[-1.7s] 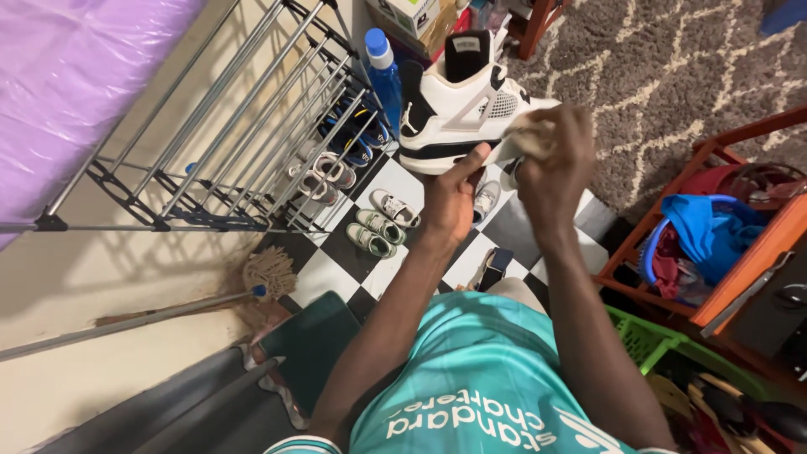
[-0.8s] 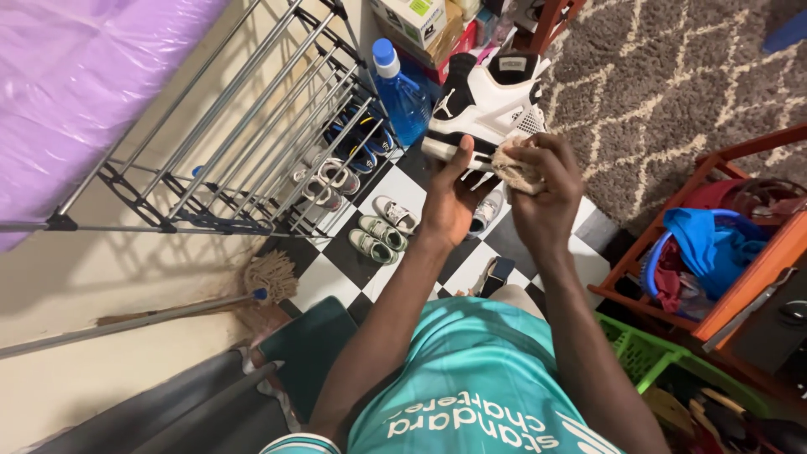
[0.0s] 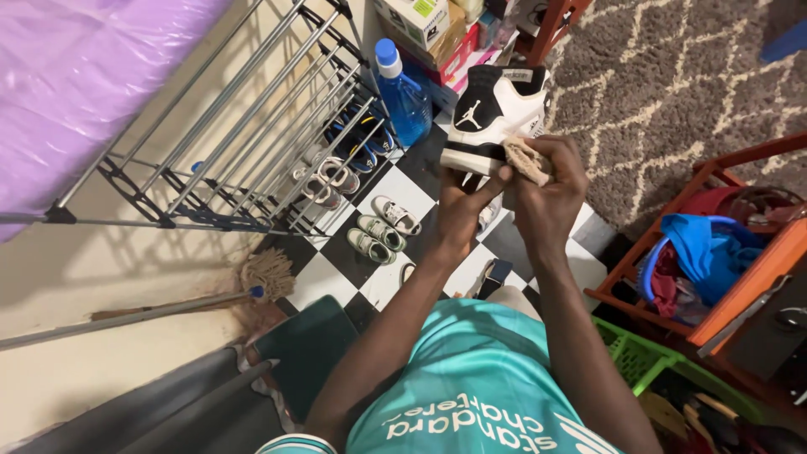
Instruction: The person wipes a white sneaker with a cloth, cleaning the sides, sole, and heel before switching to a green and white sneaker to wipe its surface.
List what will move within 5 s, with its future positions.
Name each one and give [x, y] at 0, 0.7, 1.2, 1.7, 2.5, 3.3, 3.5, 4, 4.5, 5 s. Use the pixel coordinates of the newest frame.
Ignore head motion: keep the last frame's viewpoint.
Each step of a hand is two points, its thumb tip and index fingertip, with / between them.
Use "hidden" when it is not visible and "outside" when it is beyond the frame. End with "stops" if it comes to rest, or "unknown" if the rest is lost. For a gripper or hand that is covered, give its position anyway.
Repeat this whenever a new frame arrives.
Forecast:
white and black sneaker: [492, 122] [489, 131] [498, 136] [491, 141] [489, 147] [488, 156] [488, 149] [495, 153] stops
beige cloth: [526, 160] [519, 168] [488, 184] [501, 181] [506, 176] [541, 155] [507, 182] [559, 160] [536, 186] [555, 156]
left hand: [501, 172]/[475, 144] [499, 186]/[450, 145] [502, 194]/[455, 147] [505, 190]/[465, 149] [497, 192]/[470, 148] [498, 201]/[470, 149] [503, 198]/[464, 147] [488, 200]/[461, 142] [487, 205]/[459, 145] [489, 207]/[465, 140]
right hand: [514, 160]/[523, 148] [504, 167]/[512, 155] [481, 194]/[487, 167] [495, 175]/[504, 167] [508, 167]/[514, 163] [535, 156]/[544, 156] [505, 193]/[503, 171] [559, 143]/[566, 138] [528, 183]/[524, 168] [542, 150]/[548, 138]

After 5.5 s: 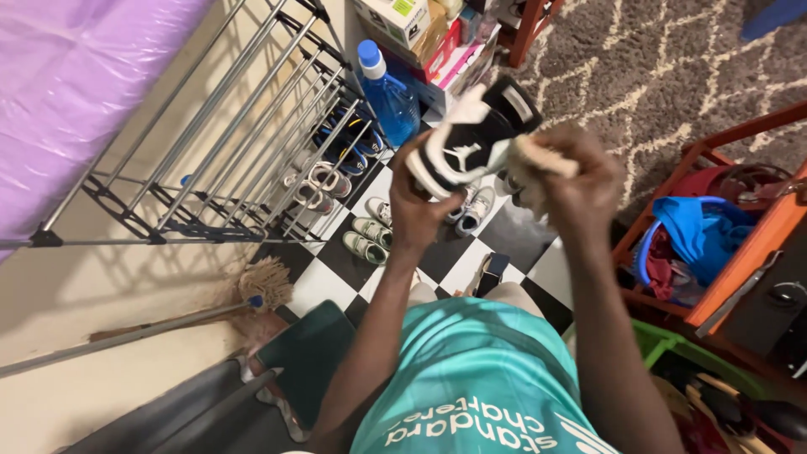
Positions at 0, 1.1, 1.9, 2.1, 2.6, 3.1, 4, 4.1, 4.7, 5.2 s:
white and black sneaker: [470, 139] [483, 143] [483, 143] [483, 147] [479, 149] [475, 155] [450, 139] [461, 138] [481, 149] [486, 153]
beige cloth: [535, 164] [528, 140] [509, 173] [551, 151] [513, 171] [572, 169] [532, 207] [529, 202] [508, 198] [498, 202]
left hand: [471, 198]/[436, 138] [484, 193]/[459, 153] [473, 198]/[463, 167] [474, 202]/[454, 157] [461, 195]/[458, 163] [441, 194]/[438, 162] [405, 132]/[482, 125] [415, 132]/[486, 127] [446, 137]/[489, 136] [444, 136]/[479, 127]
right hand: [524, 154]/[533, 143] [513, 136]/[529, 126] [504, 171]/[513, 159] [539, 149]/[549, 142] [500, 170]/[509, 156] [567, 157]/[572, 150] [534, 195]/[540, 178] [526, 197]/[532, 180] [497, 205]/[498, 187] [497, 213]/[491, 193]

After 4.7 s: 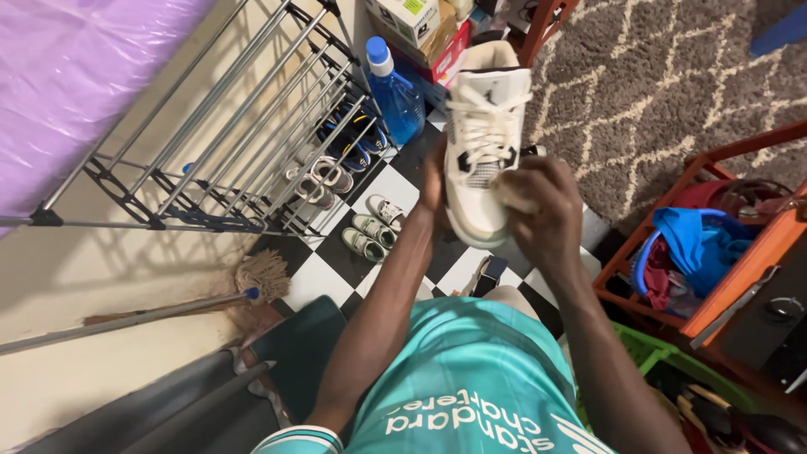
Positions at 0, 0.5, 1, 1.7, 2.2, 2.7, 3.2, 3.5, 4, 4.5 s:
white and black sneaker: [485, 145] [490, 149] [475, 148] [506, 129] [499, 133] [504, 152] [501, 161] [491, 156] [497, 167] [488, 163]
beige cloth: [511, 193] [501, 197] [528, 209] [525, 201] [498, 198] [517, 167] [555, 122] [522, 156] [560, 103] [540, 144]
left hand: [452, 131]/[495, 132] [449, 131]/[485, 123] [441, 138]/[484, 138] [484, 150]/[482, 125] [480, 155]/[481, 137] [490, 168]/[492, 150] [494, 172]/[484, 145] [494, 174]/[486, 147] [504, 190]/[489, 154] [491, 181]/[480, 153]
right hand: [500, 200]/[502, 181] [500, 209]/[495, 188] [537, 191]/[526, 173] [505, 191]/[525, 188] [491, 204]/[498, 180] [505, 167]/[515, 155] [552, 118]/[559, 122] [527, 150]/[534, 152] [560, 107]/[567, 99] [540, 145]/[542, 139]

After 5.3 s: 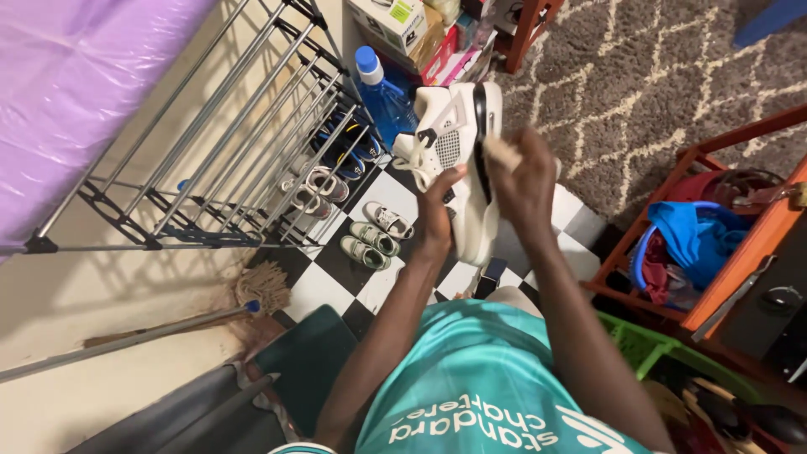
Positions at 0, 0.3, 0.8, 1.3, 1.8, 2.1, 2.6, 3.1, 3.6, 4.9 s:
white and black sneaker: [460, 160] [467, 158] [478, 161] [475, 172] [469, 180] [473, 163] [454, 155] [453, 150] [451, 151] [502, 120]
beige cloth: [501, 154] [513, 153] [537, 136] [535, 151] [534, 185] [531, 142] [539, 190] [530, 193] [491, 170] [550, 123]
left hand: [459, 173]/[462, 158] [465, 177]/[465, 163] [479, 184]/[463, 154] [474, 188]/[469, 165] [468, 195]/[463, 176] [474, 185]/[457, 155] [453, 171]/[450, 147] [447, 168]/[457, 153] [463, 182]/[464, 161] [461, 166]/[478, 170]
right hand: [494, 152]/[502, 149] [508, 148]/[514, 148] [531, 138]/[537, 132] [528, 141]/[533, 136] [514, 174]/[517, 169] [522, 136]/[528, 133] [533, 170]/[528, 159] [529, 174]/[533, 164] [494, 174]/[492, 163] [500, 145]/[563, 90]

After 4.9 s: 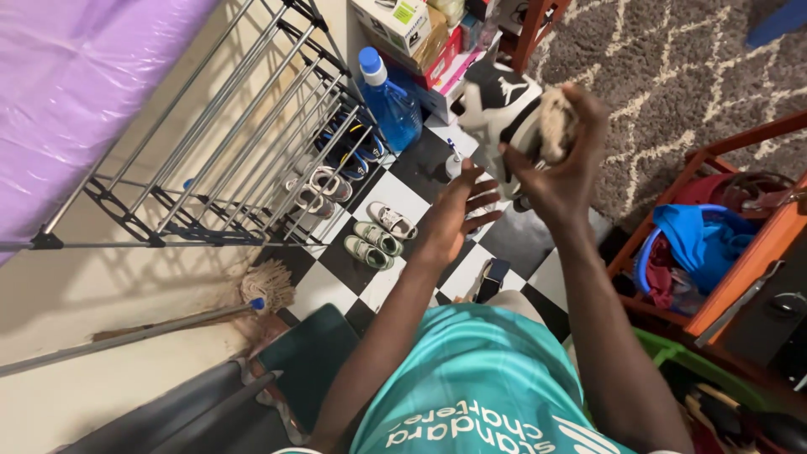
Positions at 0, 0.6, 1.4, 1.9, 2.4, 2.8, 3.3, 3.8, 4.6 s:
white and black sneaker: [504, 120] [477, 144] [475, 156] [466, 162] [470, 156] [472, 153] [463, 152] [461, 148] [456, 144]
beige cloth: [554, 124] [511, 210] [510, 153] [496, 169] [521, 118] [547, 101] [541, 114] [503, 187] [482, 200]
left hand: [463, 165]/[482, 170] [473, 155]/[471, 138] [463, 185]/[462, 163] [456, 186]/[448, 163] [445, 191]/[445, 171] [437, 203]/[443, 172] [426, 194]/[431, 164] [425, 188]/[432, 160] [418, 185]/[434, 165]
right hand: [502, 145]/[567, 90] [501, 215]/[490, 193] [498, 158]/[507, 146] [494, 186]/[470, 173] [528, 142]/[533, 101] [557, 114]/[557, 83] [551, 130]/[546, 100] [527, 162]/[522, 149] [468, 210]/[459, 194]

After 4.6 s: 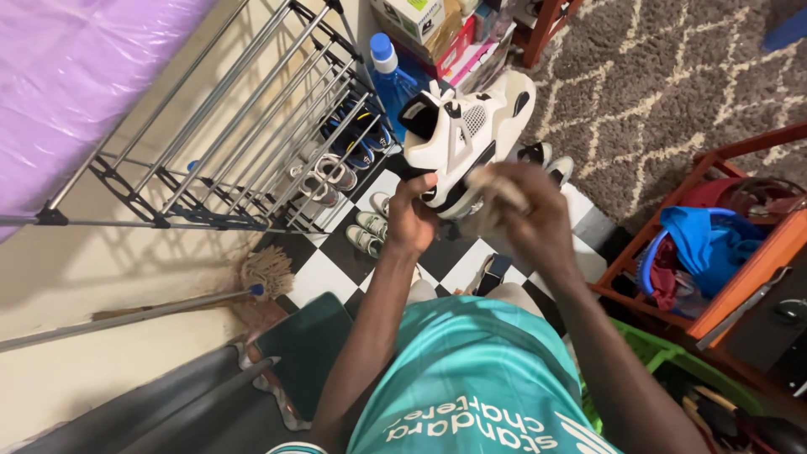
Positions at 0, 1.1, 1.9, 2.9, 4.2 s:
white and black sneaker: [469, 139] [498, 163] [495, 166] [482, 198] [368, 223]
beige cloth: [493, 197] [576, 134] [569, 142] [504, 142] [395, 239]
left hand: [428, 178]/[444, 159] [451, 221]/[458, 184] [454, 224]/[464, 197] [439, 235]/[443, 187] [377, 247]/[371, 247]
right hand: [478, 206]/[470, 189] [579, 116]/[557, 105] [548, 139]/[551, 127] [506, 148]/[496, 136] [383, 237]/[395, 241]

